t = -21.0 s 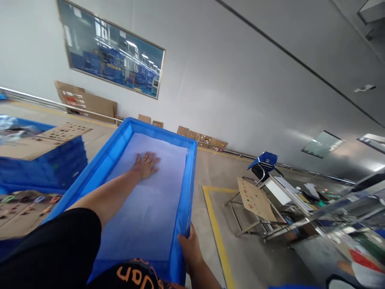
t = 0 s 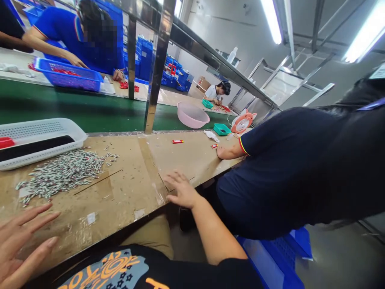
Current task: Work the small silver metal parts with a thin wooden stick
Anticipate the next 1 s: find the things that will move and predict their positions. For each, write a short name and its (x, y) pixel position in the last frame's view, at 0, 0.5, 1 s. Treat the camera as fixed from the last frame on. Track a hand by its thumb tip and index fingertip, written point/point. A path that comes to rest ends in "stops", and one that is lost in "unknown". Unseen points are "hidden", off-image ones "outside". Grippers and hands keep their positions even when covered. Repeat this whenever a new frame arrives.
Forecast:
small cardboard sheet: (179, 184) (179, 176) (178, 177)
right hand: (168, 199)/(164, 181) (193, 187)/(186, 167) (191, 185)/(180, 165)

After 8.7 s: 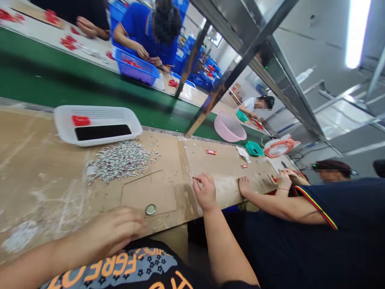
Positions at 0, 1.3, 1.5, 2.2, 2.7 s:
thin wooden stick: (143, 177) (143, 177) (151, 174) (143, 191) (182, 192)
small dark metal part: hidden (116, 209) (117, 211) (129, 217) (125, 215)
left hand: (136, 232)/(145, 235) (113, 207)/(115, 208) (112, 209)/(114, 211) (127, 217)/(130, 214) (125, 213)/(126, 213)
right hand: (195, 181)/(191, 179) (151, 174)/(150, 174) (157, 174)/(155, 175) (135, 218)/(139, 215) (161, 204)/(162, 204)

